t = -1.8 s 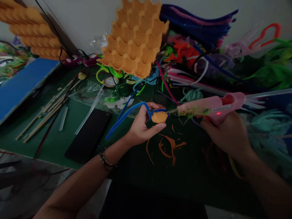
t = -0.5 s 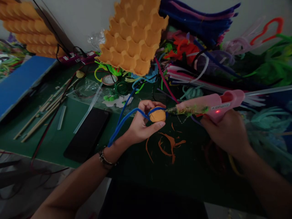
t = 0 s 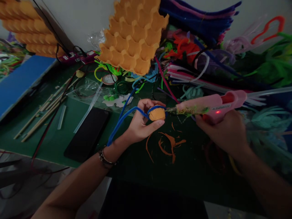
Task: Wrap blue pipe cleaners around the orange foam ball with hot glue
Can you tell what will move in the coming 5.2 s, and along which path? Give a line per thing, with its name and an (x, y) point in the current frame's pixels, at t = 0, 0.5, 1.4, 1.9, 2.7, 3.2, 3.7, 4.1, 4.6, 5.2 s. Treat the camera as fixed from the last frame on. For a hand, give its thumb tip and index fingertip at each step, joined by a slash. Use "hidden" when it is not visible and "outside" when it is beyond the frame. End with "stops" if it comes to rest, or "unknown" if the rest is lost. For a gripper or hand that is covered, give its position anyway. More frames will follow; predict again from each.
orange foam ball: (157, 114) (156, 112) (156, 112) (155, 111) (153, 108) (153, 108) (154, 109) (152, 107) (148, 104) (134, 92)
blue pipe cleaner: (129, 112) (127, 110) (127, 109) (126, 109) (124, 105) (124, 106) (125, 105) (123, 103) (119, 102) (98, 81)
pink hot glue gun: (214, 105) (212, 105) (213, 106) (213, 106) (207, 107) (207, 107) (208, 106) (205, 107) (203, 108) (179, 107)
left hand: (165, 122)/(154, 109) (164, 121)/(154, 109) (163, 120)/(153, 107) (162, 119)/(152, 107) (159, 113)/(148, 103) (160, 114)/(150, 104) (161, 115)/(151, 104) (159, 111)/(148, 102) (155, 105)/(145, 99) (140, 93)/(132, 86)
right hand: (200, 116)/(216, 128) (201, 117)/(215, 126) (202, 116)/(214, 124) (202, 117)/(215, 126) (192, 116)/(211, 130) (199, 117)/(211, 125) (200, 117)/(212, 125) (197, 119)/(209, 128) (193, 119)/(209, 130) (180, 116)/(178, 107)

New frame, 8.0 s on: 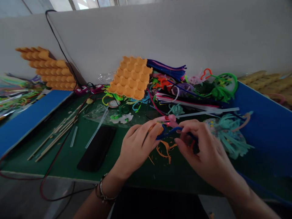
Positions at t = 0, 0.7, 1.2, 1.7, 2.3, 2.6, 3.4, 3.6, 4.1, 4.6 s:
orange foam ball: (157, 130) (159, 138) (160, 139) (162, 142) (160, 145) (160, 148) (156, 149) (156, 148) (155, 145) (157, 148)
blue pipe cleaner: (177, 129) (168, 144) (169, 144) (168, 145) (169, 147) (168, 150) (165, 148) (164, 146) (161, 143) (163, 150)
left hand: (160, 135)/(161, 127) (163, 144)/(161, 133) (161, 144)/(163, 134) (158, 145)/(163, 139) (170, 153)/(162, 138) (172, 159)/(163, 142) (167, 169)/(160, 139) (165, 166)/(159, 138) (163, 160)/(159, 136) (162, 165)/(159, 138)
right hand: (179, 139)/(178, 134) (174, 145)/(174, 147) (172, 144)/(177, 151) (171, 143)/(181, 159) (181, 150)/(174, 148) (184, 152)/(174, 152) (182, 147)/(174, 150) (180, 147)/(173, 148) (176, 147)/(167, 149) (179, 154)/(171, 155)

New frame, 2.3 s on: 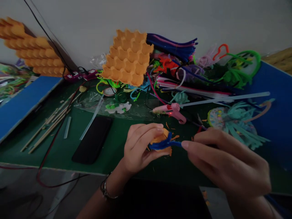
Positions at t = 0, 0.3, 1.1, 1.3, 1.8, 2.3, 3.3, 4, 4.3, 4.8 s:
orange foam ball: (161, 141) (160, 145) (156, 147) (155, 146) (155, 143) (156, 147) (156, 145) (155, 139) (152, 135) (149, 133)
blue pipe cleaner: (172, 144) (170, 148) (167, 146) (165, 143) (162, 139) (164, 148) (161, 140) (159, 132) (157, 129) (155, 128)
left hand: (173, 151)/(163, 133) (176, 159)/(165, 138) (169, 174)/(161, 134) (166, 170)/(160, 133) (165, 163)/(159, 130) (163, 169)/(160, 134) (159, 159)/(152, 135) (159, 146)/(152, 129) (155, 141)/(148, 127) (151, 137)/(147, 125)
right hand: (188, 147)/(179, 146) (192, 152)/(179, 150) (188, 144)/(178, 148) (186, 144)/(177, 146) (181, 144)/(170, 146) (184, 153)/(174, 154) (176, 143)/(170, 145) (172, 140)/(165, 141) (170, 137)/(163, 138) (170, 139)/(162, 140)

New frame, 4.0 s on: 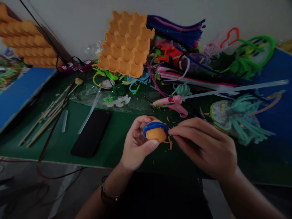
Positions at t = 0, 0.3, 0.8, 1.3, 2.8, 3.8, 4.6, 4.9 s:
orange foam ball: (156, 133) (153, 129) (150, 127) (151, 127) (159, 144) (156, 138) (126, 116) (124, 113)
blue pipe cleaner: (161, 126) (158, 122) (156, 121) (157, 120) (161, 139) (167, 128) (153, 102) (152, 102)
left hand: (160, 141)/(153, 122) (155, 135)/(148, 120) (151, 131)/(147, 118) (153, 128)/(149, 116) (164, 155)/(168, 135) (160, 142)/(161, 129) (118, 112)/(129, 110) (113, 108)/(126, 105)
right hand: (174, 134)/(167, 135) (172, 131)/(165, 131) (172, 133)/(164, 134) (170, 135)/(162, 135) (179, 141)/(169, 145) (184, 129)/(179, 130) unknown

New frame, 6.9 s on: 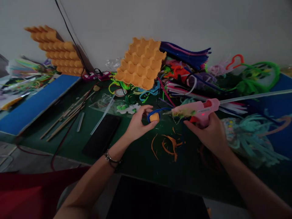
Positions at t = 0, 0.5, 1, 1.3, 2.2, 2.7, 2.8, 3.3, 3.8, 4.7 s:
blue pipe cleaner: (164, 109) (163, 113) (162, 114) (162, 113) (163, 109) (164, 107) (164, 107) (166, 104) (167, 102) (167, 101)
pink hot glue gun: (197, 111) (194, 113) (195, 113) (195, 112) (194, 113) (194, 113) (193, 113) (193, 113) stops
right hand: (184, 120)/(199, 121) (187, 121)/(196, 121) (190, 122)/(197, 120) (191, 122)/(198, 120) (191, 122)/(198, 123) (192, 122)/(200, 125) (192, 122)/(201, 125) (186, 122)/(199, 126) (190, 121)/(201, 125) (189, 122)/(201, 126)

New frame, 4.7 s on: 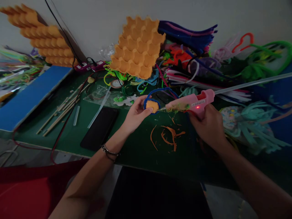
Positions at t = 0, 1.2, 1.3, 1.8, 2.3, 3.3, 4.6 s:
orange foam ball: (152, 106) (151, 106) (151, 106) (144, 100) (136, 95) (135, 143) (143, 123)
blue pipe cleaner: (166, 89) (164, 86) (164, 86) (152, 81) (149, 77) (172, 144) (178, 122)
pink hot glue gun: (193, 103) (189, 107) (189, 107) (179, 104) (180, 102) (165, 95) (160, 98)
left hand: (153, 108)/(150, 98) (153, 106)/(148, 101) (152, 105)/(147, 101) (147, 102)/(138, 95) (139, 96)/(130, 90) (134, 153)/(149, 118) (143, 127)/(147, 108)
right hand: (189, 112)/(203, 116) (188, 112)/(190, 105) (188, 113)/(192, 105) (183, 111)/(181, 103) (183, 112)/(183, 107) (170, 101)/(169, 101) (205, 107)/(193, 108)

